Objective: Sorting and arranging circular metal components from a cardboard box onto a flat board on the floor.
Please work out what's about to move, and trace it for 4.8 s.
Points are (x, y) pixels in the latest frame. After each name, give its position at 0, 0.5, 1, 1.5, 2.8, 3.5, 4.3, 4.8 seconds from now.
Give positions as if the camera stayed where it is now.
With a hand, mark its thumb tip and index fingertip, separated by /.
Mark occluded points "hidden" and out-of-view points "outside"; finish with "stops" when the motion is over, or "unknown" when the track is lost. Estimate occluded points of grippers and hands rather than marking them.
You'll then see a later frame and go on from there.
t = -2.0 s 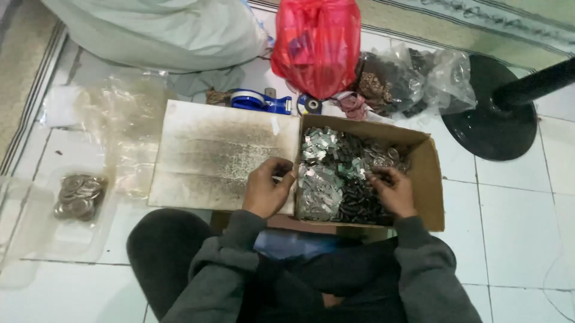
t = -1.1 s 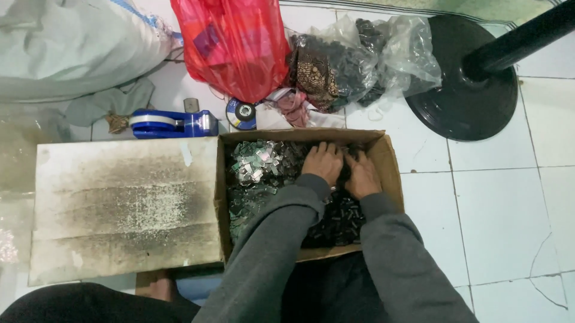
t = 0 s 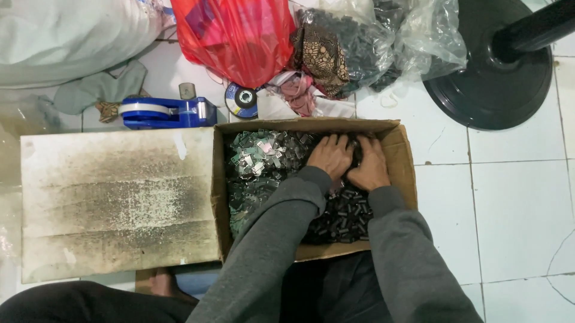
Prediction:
bunch of round metal discs: (356, 154) (365, 150) (381, 150) (340, 165) (148, 198) (134, 179) (128, 188) (109, 186)
left hand: (346, 151)/(347, 146) (347, 148)/(348, 145) (354, 141)/(356, 133) (317, 171)/(312, 147) (85, 205)/(68, 185) (109, 197)/(91, 184) (96, 196)/(66, 188) (294, 195)/(297, 189)
right hand: (355, 165)/(355, 135) (361, 154)/(365, 145) (382, 140)/(389, 135) (362, 161)/(360, 153) (128, 246)/(102, 193) (129, 227)/(100, 187) (127, 228)/(96, 197) (353, 161)/(356, 146)

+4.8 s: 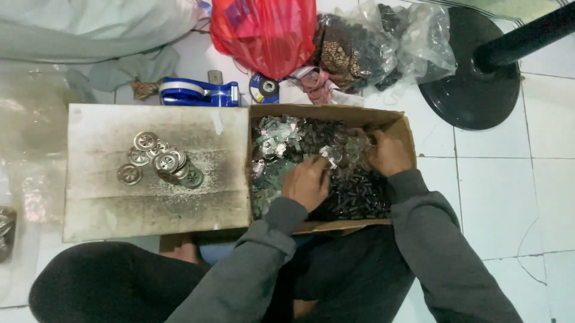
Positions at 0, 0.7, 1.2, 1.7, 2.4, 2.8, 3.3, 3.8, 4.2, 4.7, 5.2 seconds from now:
bunch of round metal discs: (162, 162) (162, 162) (162, 162) (162, 162) (162, 162) (162, 162) (162, 162) (162, 162) (162, 162) (162, 162) (174, 161)
bunch of round metal discs: hidden hidden (361, 140) (360, 141) (355, 145) (352, 135) (341, 135) (359, 143) (357, 151) (266, 165) (192, 167)
left hand: (326, 172)/(327, 167) (340, 154)/(339, 157) (345, 159)/(341, 160) (342, 161)/(341, 159) (343, 164)/(342, 161) (346, 165)/(343, 163) (346, 165)/(341, 162) (351, 144)/(347, 139) (335, 147)/(332, 137) (239, 162)/(234, 147) (169, 160)/(165, 149)
right hand: (370, 149)/(371, 137) (357, 158)/(361, 142) (369, 139)/(365, 128) (353, 144)/(356, 138) (347, 149)/(350, 143) (337, 139)/(340, 126) (347, 132)/(347, 129) (369, 138)/(368, 137) (373, 139)/(359, 138) (287, 149)/(271, 144) (190, 176)/(186, 154)

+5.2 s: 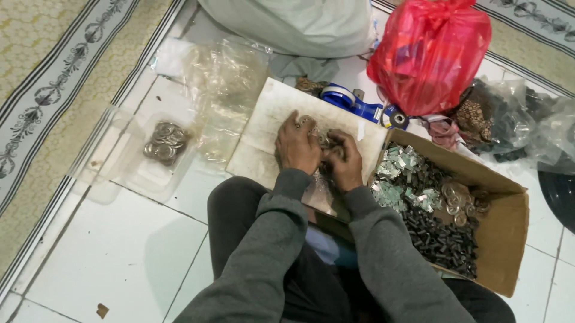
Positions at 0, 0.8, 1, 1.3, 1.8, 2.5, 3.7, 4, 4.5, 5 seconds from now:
left hand: (315, 134)/(314, 124) (316, 127)/(314, 132) (316, 124)/(313, 121) (316, 124)/(309, 117) (439, 181)/(443, 174) (441, 183)/(442, 181) (431, 182)/(424, 186) (432, 174)/(431, 173) (426, 170)/(426, 167) (424, 174)/(424, 167)
right hand: (325, 153)/(329, 134) (311, 148)/(318, 137) (328, 136)/(324, 132) (343, 142)/(342, 128) (478, 176)/(477, 172) (451, 205)/(456, 190) (437, 192)/(445, 190) (443, 187)/(447, 187) (454, 184)/(461, 185) (445, 187)/(449, 184)

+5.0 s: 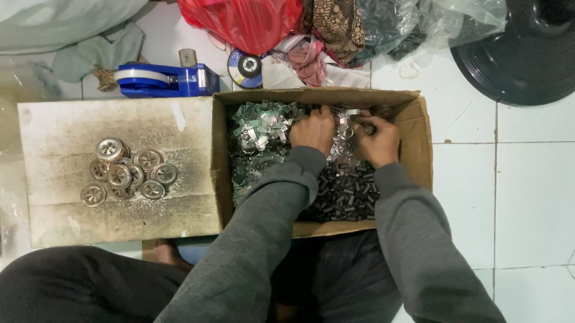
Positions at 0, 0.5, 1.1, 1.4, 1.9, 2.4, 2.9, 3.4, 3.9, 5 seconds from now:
bunch of round metal discs: (367, 129) (375, 126) (278, 161) (184, 172) (156, 190) hidden hidden hidden hidden hidden
bunch of round metal discs: hidden hidden hidden hidden hidden hidden hidden hidden (381, 128) (390, 137)
left hand: (322, 124)/(321, 114) (331, 120)/(326, 116) (263, 163)/(273, 149) (153, 178)/(167, 165) (116, 173)/(106, 156) (87, 171)/(89, 157) (259, 183)/(260, 176) (344, 150)/(341, 146) (345, 143)/(336, 132) (332, 151)/(335, 140)
right hand: (354, 127)/(359, 120) (377, 116)/(375, 111) (305, 141)/(300, 147) (207, 150)/(206, 153) (160, 204)/(166, 167) (87, 218)/(83, 171) (328, 144)/(331, 129) (362, 140)/(372, 129) (379, 126)/(384, 120) (384, 132)/(390, 128)

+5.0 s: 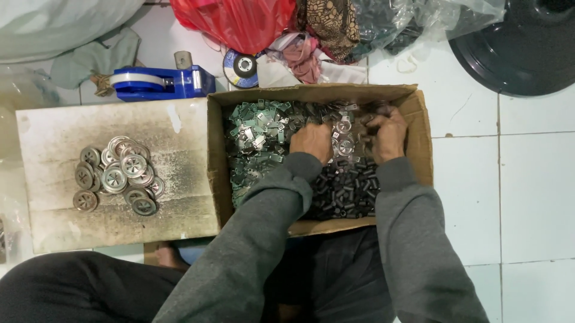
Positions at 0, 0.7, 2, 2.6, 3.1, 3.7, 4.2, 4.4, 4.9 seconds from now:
bunch of round metal discs: (377, 124) hidden (350, 134) (370, 119) (366, 115) (370, 126) (339, 137) (251, 146) (119, 205)
left hand: (321, 140)/(324, 130) (327, 140)/(325, 133) (330, 128)/(318, 126) (319, 128)/(315, 120) (314, 149)/(312, 127) (301, 130)/(301, 111) (179, 143)/(209, 144) (75, 161)/(123, 157) (64, 177)/(67, 169)
right hand: (372, 119)/(377, 114) (340, 125)/(350, 121) (342, 149)/(344, 134) (365, 114)/(369, 107) (352, 111)/(362, 112) (377, 113)/(374, 105) (346, 136)/(342, 112) (255, 149)/(248, 120) (118, 234)/(102, 170)

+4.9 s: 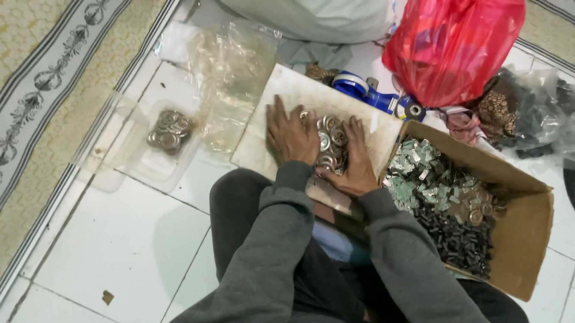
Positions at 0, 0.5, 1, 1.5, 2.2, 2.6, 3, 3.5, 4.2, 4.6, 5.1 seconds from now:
bunch of round metal discs: hidden hidden hidden hidden hidden hidden hidden (470, 188) (463, 188) (475, 192) (448, 180)
left hand: (317, 112)/(304, 108) (325, 119)/(322, 107) (333, 120)/(318, 107) (400, 143)/(403, 131) (480, 176)/(490, 170) (477, 175)/(479, 172) (480, 179)/(482, 177) (480, 182)/(466, 176) (463, 183)/(462, 177) (476, 190)/(469, 177) (449, 179)/(443, 170)
right hand: (318, 166)/(344, 121) (315, 153)/(321, 126) (321, 144)/(328, 117) (446, 159)/(452, 149) (497, 193)/(510, 188) (484, 190)/(498, 184) (487, 188)/(494, 189) (485, 192)/(484, 190) (487, 193)/(492, 195) (488, 201)/(490, 198) (450, 186)/(456, 175)

